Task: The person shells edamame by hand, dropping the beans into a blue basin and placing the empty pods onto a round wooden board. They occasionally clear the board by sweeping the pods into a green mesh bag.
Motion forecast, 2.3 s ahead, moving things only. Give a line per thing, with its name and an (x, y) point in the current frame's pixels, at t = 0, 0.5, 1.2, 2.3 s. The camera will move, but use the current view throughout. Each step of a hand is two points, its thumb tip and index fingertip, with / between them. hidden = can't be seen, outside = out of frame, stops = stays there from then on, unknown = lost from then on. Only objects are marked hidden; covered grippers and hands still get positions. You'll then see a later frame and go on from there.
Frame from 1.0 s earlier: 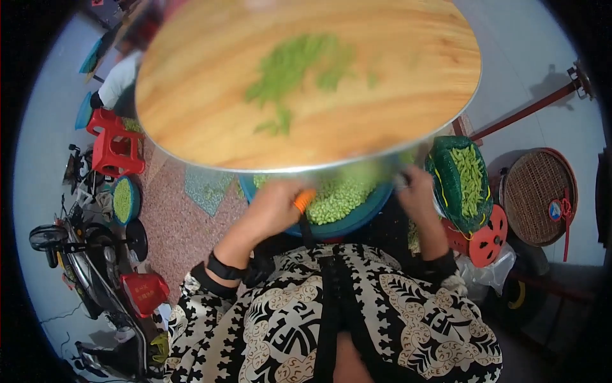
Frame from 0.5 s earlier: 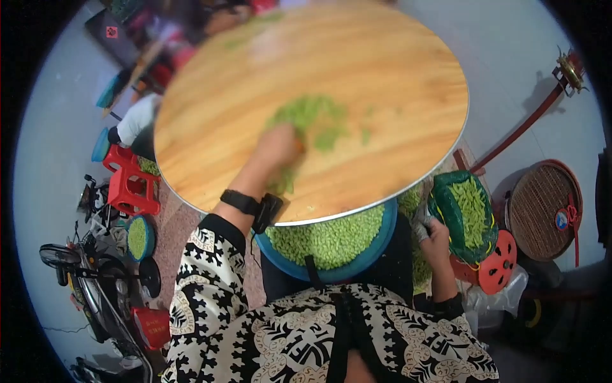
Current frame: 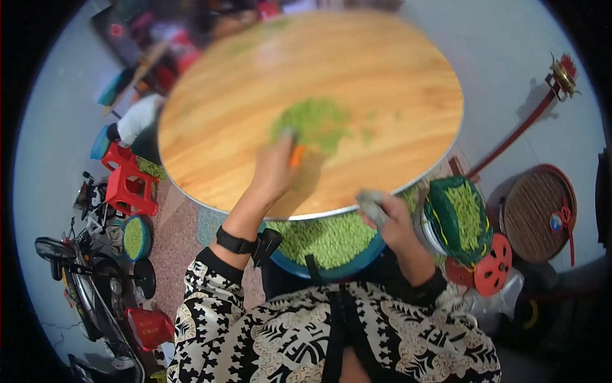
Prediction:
green edamame pod: hidden (324, 199) (323, 206) (319, 221)
left hand: (301, 147)/(295, 139) (315, 212)/(318, 199) (311, 222)/(305, 219) (308, 220)/(315, 227)
right hand: (368, 208)/(360, 203) (341, 209)/(331, 204) (335, 218)/(327, 215) (326, 225)/(324, 226)

